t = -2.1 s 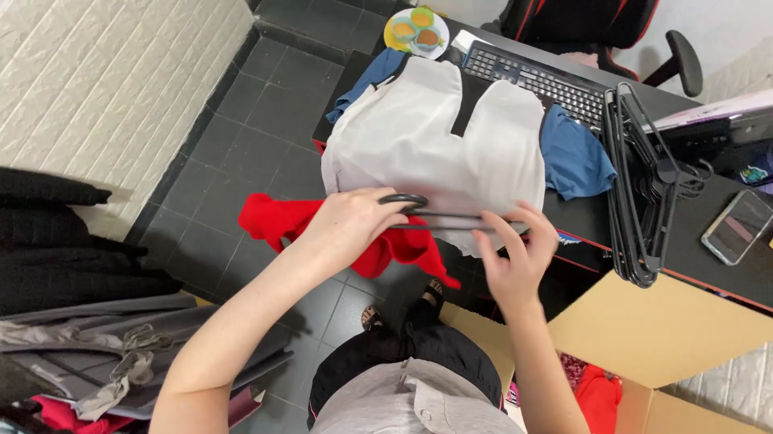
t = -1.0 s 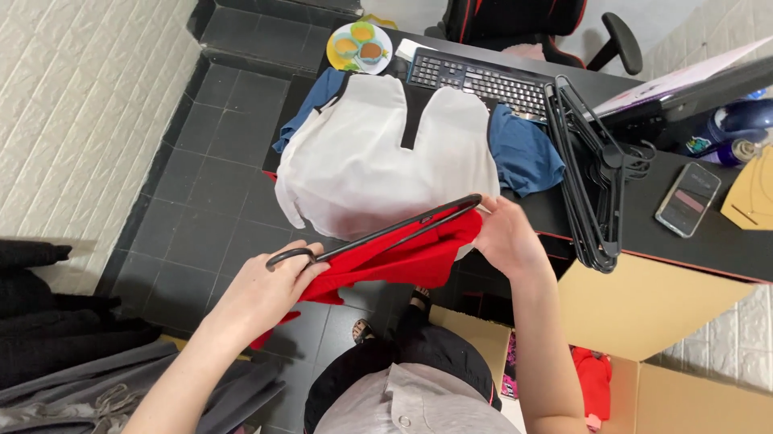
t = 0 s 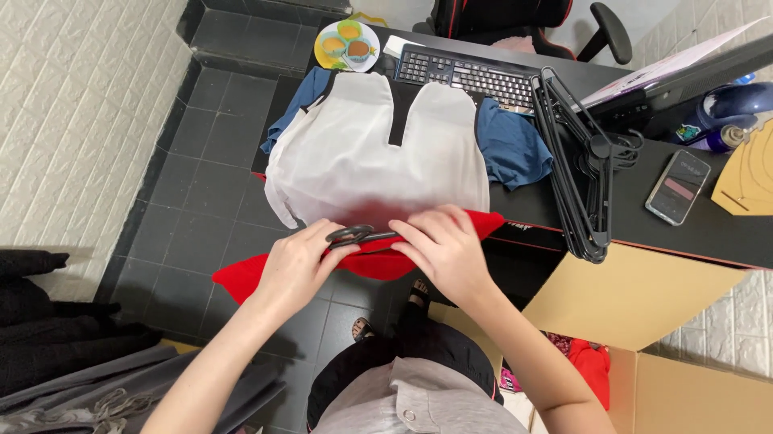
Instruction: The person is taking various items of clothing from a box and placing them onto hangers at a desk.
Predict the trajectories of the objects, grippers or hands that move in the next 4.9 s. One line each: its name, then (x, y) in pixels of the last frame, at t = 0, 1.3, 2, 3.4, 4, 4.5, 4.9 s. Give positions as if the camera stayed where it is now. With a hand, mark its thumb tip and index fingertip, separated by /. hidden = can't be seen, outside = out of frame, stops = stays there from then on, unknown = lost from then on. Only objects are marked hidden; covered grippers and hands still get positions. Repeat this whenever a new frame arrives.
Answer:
red knit top: (368, 259) (363, 282) (385, 272) (383, 153) (382, 139) stops
black plastic hanger: (368, 237) (375, 257) (419, 216) (406, 71) hidden hidden hidden
left hand: (356, 246)/(354, 238) (275, 272)/(274, 262) (283, 287)/(282, 272) (305, 190)/(296, 179) (357, 216)/(363, 215) (396, 283)/(401, 286) (442, 322)/(446, 321)
right hand: (396, 242)/(394, 224) (447, 257)/(448, 239) (530, 246)/(520, 249) (471, 82)/(469, 84) (490, 284)/(489, 277) (454, 412)/(457, 404) outside/(470, 428)

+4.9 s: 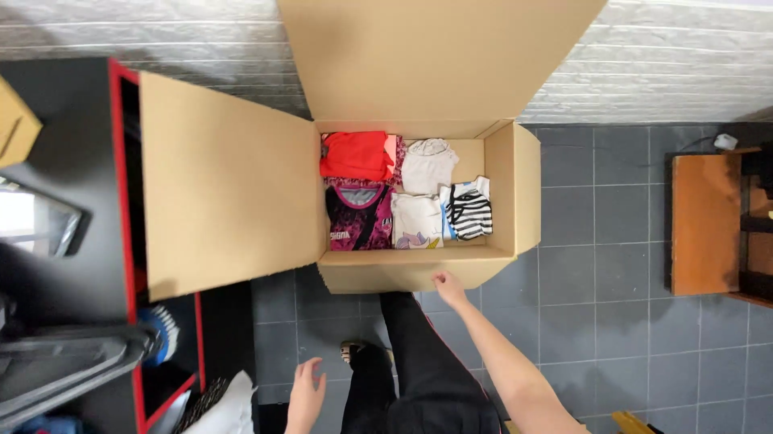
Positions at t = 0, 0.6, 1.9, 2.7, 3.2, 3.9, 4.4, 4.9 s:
white unicorn T-shirt: (417, 221) (417, 221) (404, 204) (284, 333) outside outside outside outside
left hand: (324, 373)/(323, 361) (359, 283)/(359, 277) (402, 218)/(393, 222) outside/(238, 415) outside outside outside outside
right hand: (436, 277)/(431, 278) (383, 179)/(391, 181) (398, 244)/(393, 241) (347, 297)/(327, 293) outside outside (19, 369)/(2, 352) (43, 334)/(32, 318)

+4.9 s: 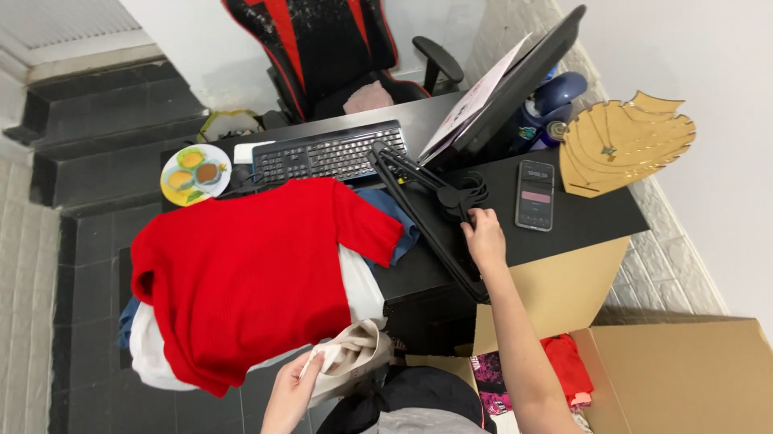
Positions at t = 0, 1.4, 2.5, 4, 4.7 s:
white unicorn T-shirt: (350, 356) (242, 418) (247, 430) (269, 409) (284, 411)
black plastic hanger: (447, 203) (322, 394) outside (209, 430) outside
left hand: (321, 352)/(338, 360) outside outside outside outside
right hand: (464, 223)/(470, 213) (344, 389)/(336, 381) (268, 379)/(266, 378) (276, 387)/(268, 385) (315, 405)/(309, 402)

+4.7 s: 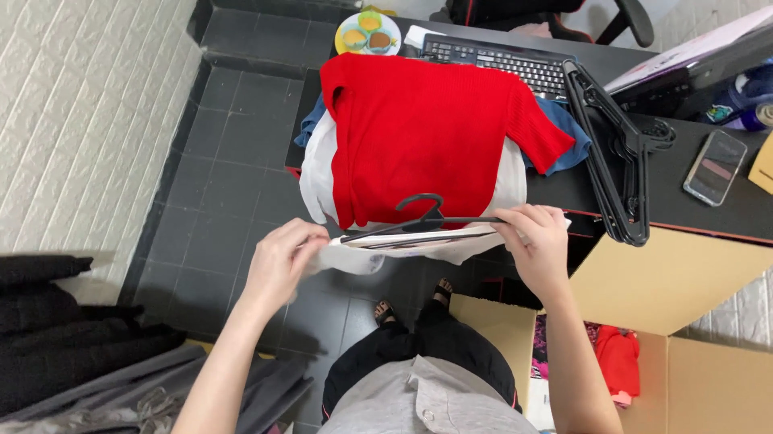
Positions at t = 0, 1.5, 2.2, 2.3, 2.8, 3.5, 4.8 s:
white unicorn T-shirt: (411, 247) (424, 118) (418, 129) (413, 126) (406, 134) stops
black plastic hanger: (425, 224) outside (439, 61) (437, 52) (423, 64) stops
cream lace top: hidden hidden hidden hidden (589, 424) (589, 424) (565, 421)
left hand: (326, 241)/(331, 237) (338, 178)/(339, 182) (339, 163)/(327, 158) (342, 169)/(337, 167) (378, 230)/(381, 227) (403, 285)/(401, 286) (457, 342)/(449, 343)
right hand: (494, 222)/(491, 217) (540, 20)/(535, 34) (497, 71)/(502, 62) (500, 75)/(499, 69) (516, 266)/(512, 263) (493, 415)/(492, 411) (546, 407)/(543, 408)

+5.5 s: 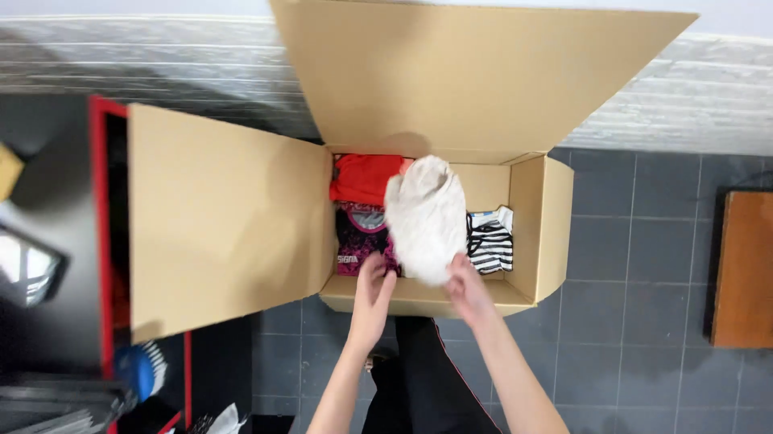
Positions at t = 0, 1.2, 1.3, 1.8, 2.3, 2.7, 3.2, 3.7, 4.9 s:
cream lace top: (425, 219) outside outside outside outside outside outside outside outside
left hand: (396, 269)/(380, 253) outside outside outside outside outside outside outside outside
right hand: (448, 266)/(455, 270) outside outside outside outside outside outside (24, 398)/(9, 384) outside

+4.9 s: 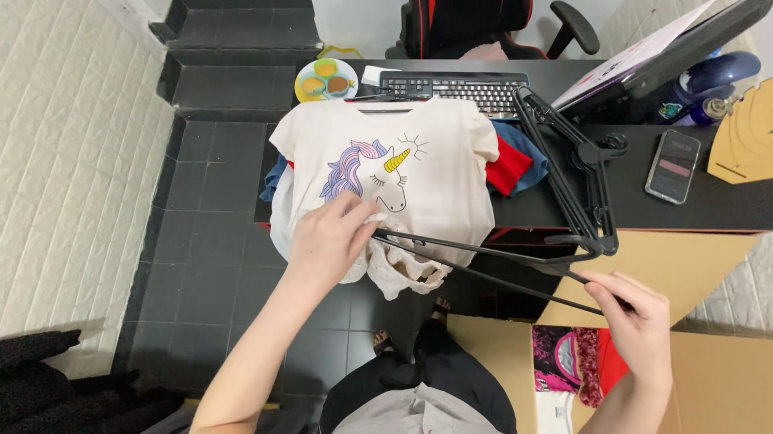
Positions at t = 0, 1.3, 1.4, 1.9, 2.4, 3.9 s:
cream lace top: (402, 263) (396, 335) (394, 329) (351, 301) (377, 307) (379, 318)
black plastic hanger: (525, 268) (462, 297) (459, 295) (396, 283) (374, 266) (405, 269)
left hand: (374, 218)/(374, 211) (396, 289)/(392, 277) (393, 291)/(391, 282) (334, 291)/(336, 280) (315, 289)/(322, 279) (291, 277)/(284, 258)
right hand: (589, 286)/(579, 277) (504, 316)/(508, 327) (452, 330)/(447, 333) (465, 301)/(461, 283) (526, 267)/(525, 246) (504, 297)/(506, 288)

